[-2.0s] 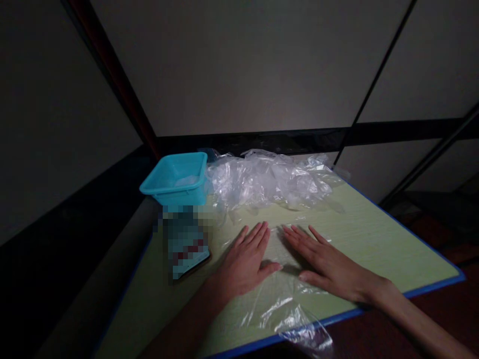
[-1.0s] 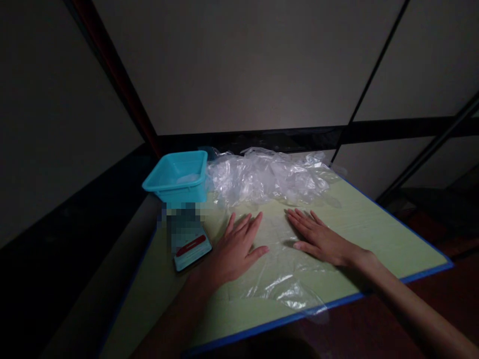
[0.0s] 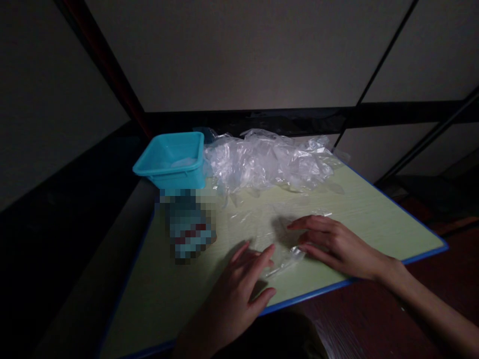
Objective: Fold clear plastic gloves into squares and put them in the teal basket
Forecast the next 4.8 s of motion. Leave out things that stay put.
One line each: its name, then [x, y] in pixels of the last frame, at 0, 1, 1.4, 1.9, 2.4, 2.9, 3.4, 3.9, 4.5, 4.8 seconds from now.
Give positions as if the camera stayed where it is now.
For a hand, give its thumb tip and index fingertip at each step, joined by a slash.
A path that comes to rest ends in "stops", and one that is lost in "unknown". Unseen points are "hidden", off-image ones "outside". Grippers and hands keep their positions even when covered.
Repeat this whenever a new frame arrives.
clear plastic glove: [283, 242] [277, 239] [275, 233] [274, 231] [273, 231] [275, 236] [278, 237] [277, 243] [279, 257] [285, 263]
left hand: [264, 286]/[275, 248] [269, 284]/[280, 282] [283, 282]/[289, 257] [321, 310]/[295, 245] [311, 312]/[294, 250] [266, 316]/[281, 268] [254, 308]/[270, 266] [259, 310]/[275, 273] [345, 354]/[340, 295] [250, 279]/[266, 266]
right hand: [301, 250]/[293, 247] [295, 278]/[278, 240] [294, 262]/[277, 233] unknown

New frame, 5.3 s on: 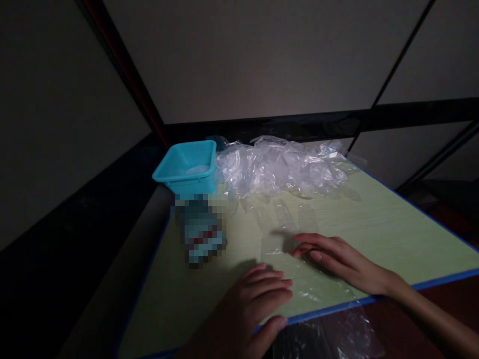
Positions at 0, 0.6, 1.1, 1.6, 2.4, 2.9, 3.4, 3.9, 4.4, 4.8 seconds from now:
clear plastic glove: [301, 273] [301, 273] [297, 268] [295, 268] [293, 266] [292, 265] [293, 266] [294, 263] stops
left hand: [279, 314]/[296, 296] [268, 272]/[281, 261] [267, 279]/[282, 268] [268, 281]/[285, 269] [266, 281]/[286, 270] [270, 281]/[286, 275] [263, 278]/[281, 264] [258, 274]/[279, 257] [257, 271]/[271, 248] [258, 273]/[267, 242]
right hand: [312, 255]/[291, 239] [312, 262]/[294, 251] [350, 314]/[320, 271] [334, 296]/[308, 277] [334, 288]/[309, 269] [340, 275]/[311, 266] [333, 273]/[307, 267] [334, 269]/[309, 262] [334, 270]/[309, 259] [330, 267]/[309, 253]

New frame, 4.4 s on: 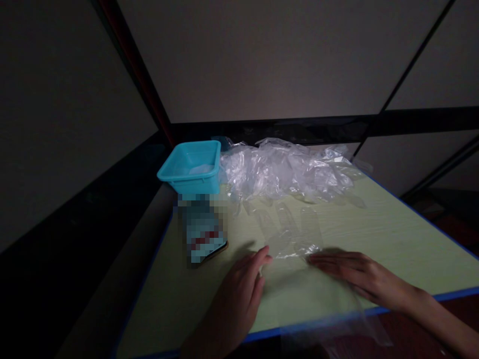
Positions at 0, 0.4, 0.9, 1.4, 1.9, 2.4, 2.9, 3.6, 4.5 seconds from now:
clear plastic glove: [298, 269] [297, 267] [295, 269] [293, 267] [295, 259] [297, 256] [297, 238] [291, 229] [289, 231]
left hand: [258, 276]/[273, 253] [259, 278]/[270, 247] [260, 279]/[271, 248] [260, 277]/[273, 249] [255, 279]/[271, 247] [251, 283]/[268, 244] [268, 271]/[273, 246] [267, 251]/[267, 230] [263, 250]/[255, 219]
right hand: [336, 279]/[311, 267] [333, 276]/[312, 261] [328, 281]/[301, 264] [330, 284]/[301, 268] [325, 264]/[303, 256] [325, 265]/[302, 257] [320, 237]/[301, 239] [313, 226]/[299, 216] [320, 237]/[300, 206]

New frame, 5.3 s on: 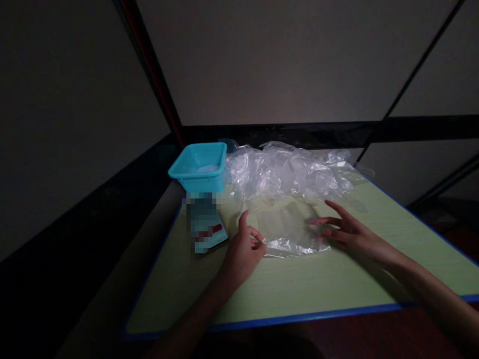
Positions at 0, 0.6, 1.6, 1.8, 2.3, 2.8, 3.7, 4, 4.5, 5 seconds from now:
clear plastic glove: [290, 229] [291, 231] [291, 233] [292, 232] [292, 233] [292, 236] [293, 239] [293, 240] stops
left hand: [261, 246]/[249, 213] [262, 247]/[251, 215] [262, 247]/[255, 217] [262, 246]/[255, 216] [265, 258]/[249, 218] [263, 254]/[247, 219] [263, 255]/[248, 220] [262, 254]/[248, 221] [263, 255]/[250, 220] [272, 264]/[269, 231]
right hand: [324, 229]/[323, 200] [333, 246]/[326, 204] [327, 244]/[310, 224] [332, 242]/[321, 225] [326, 249]/[338, 245] [325, 251]/[336, 248] [329, 253]/[329, 240] [329, 255]/[330, 239] [334, 263]/[328, 243] [326, 282]/[314, 250]

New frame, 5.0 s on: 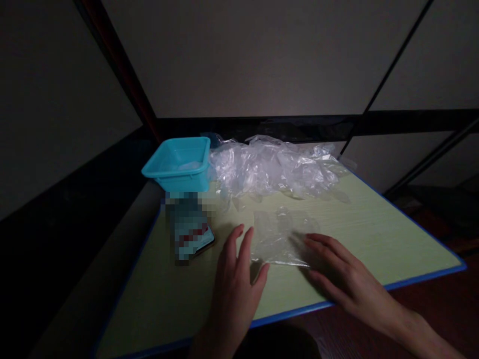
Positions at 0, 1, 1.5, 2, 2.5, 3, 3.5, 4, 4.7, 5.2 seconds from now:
clear plastic glove: [284, 239] [288, 237] [287, 239] [285, 243] [280, 248] [282, 253] stops
right hand: [315, 275]/[303, 244] [301, 309]/[288, 256] [320, 297]/[304, 255] [319, 315]/[300, 278] [293, 291]/[279, 248] [253, 259]/[242, 229] [254, 258]/[244, 230] [260, 249]/[254, 223] [272, 234]/[267, 208] [279, 230]/[275, 206]

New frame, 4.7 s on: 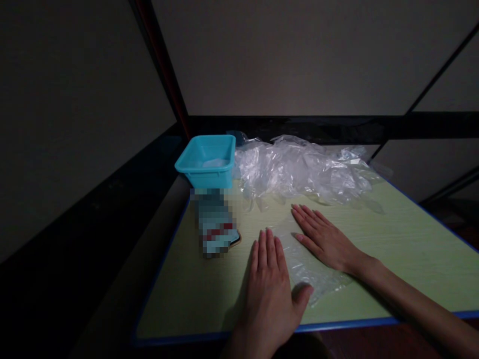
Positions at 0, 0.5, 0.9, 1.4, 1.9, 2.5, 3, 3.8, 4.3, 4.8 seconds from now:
right hand: [296, 238]/[291, 210] [303, 234]/[299, 209] [286, 252]/[281, 218] [286, 257]/[279, 225] [311, 240]/[307, 212] [317, 233]/[311, 208] [277, 264]/[266, 229] [294, 232]/[293, 205] [283, 249]/[271, 220] [283, 256]/[271, 226]

